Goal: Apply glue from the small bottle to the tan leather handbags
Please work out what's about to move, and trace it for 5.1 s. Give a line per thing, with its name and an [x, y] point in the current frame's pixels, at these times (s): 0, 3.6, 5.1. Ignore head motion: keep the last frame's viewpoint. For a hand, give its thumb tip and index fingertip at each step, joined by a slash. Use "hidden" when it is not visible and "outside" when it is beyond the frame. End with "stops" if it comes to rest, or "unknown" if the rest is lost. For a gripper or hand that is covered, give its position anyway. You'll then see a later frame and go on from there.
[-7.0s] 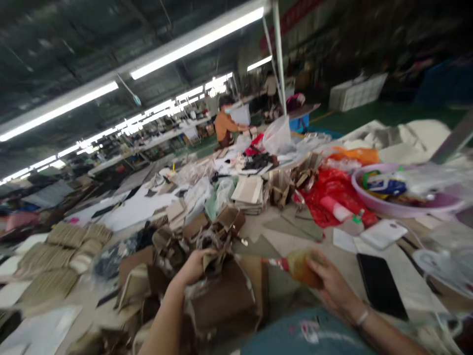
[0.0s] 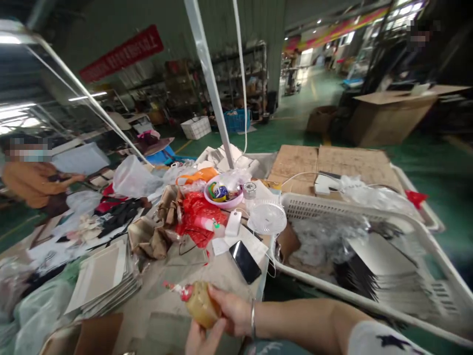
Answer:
small amber glue bottle with red nozzle: [201, 304] hidden [184, 280]

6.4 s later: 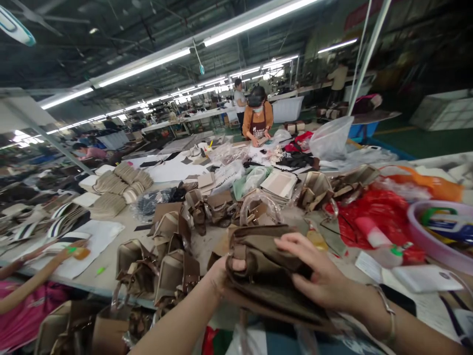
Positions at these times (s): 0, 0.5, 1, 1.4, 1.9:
tan leather handbag: [270, 273] [253, 259] [246, 261] [237, 252] [248, 257]
left hand: [252, 268]/[265, 259] [257, 257]/[260, 249] [230, 269]/[245, 254] [241, 250]/[249, 252] [248, 258]/[254, 257]
right hand: [297, 271]/[276, 243] [266, 280]/[267, 238] [268, 264]/[255, 257] [259, 259]/[248, 260] [265, 264]/[265, 262]

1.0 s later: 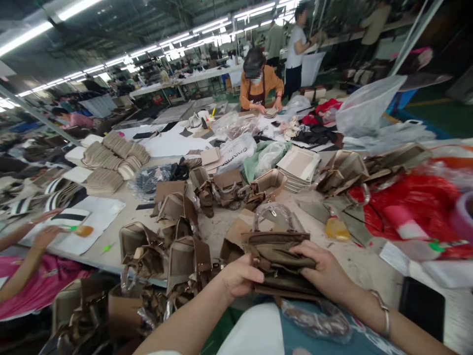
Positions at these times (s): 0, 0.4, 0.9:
tan leather handbag: [279, 265] [266, 252] [277, 256]
left hand: [265, 279]/[278, 256] [271, 250]/[281, 252] [277, 257]/[282, 255]
right hand: [306, 268]/[289, 258] [295, 263]/[282, 263] [301, 267]/[299, 264]

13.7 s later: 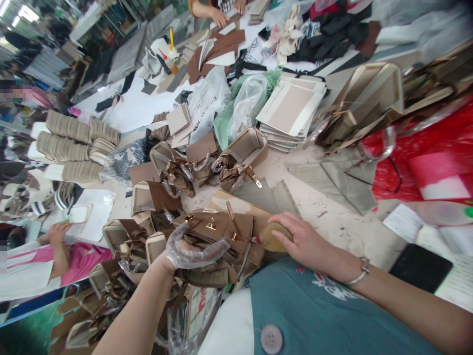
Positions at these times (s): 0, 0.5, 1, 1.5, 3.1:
small amber glue bottle with red nozzle: [274, 237] [285, 235] [280, 243] [279, 247] [279, 235]
tan leather handbag: [214, 247] [209, 251] [214, 247] [214, 239] [213, 212]
left hand: [195, 242]/[214, 231] [205, 250]/[213, 236] [220, 244]/[229, 223] [220, 237]/[232, 222] [219, 211]/[222, 210]
right hand: [277, 232]/[268, 224] [289, 232]/[284, 220] [283, 238]/[276, 230] [285, 247]/[276, 237] [290, 248]/[280, 242]

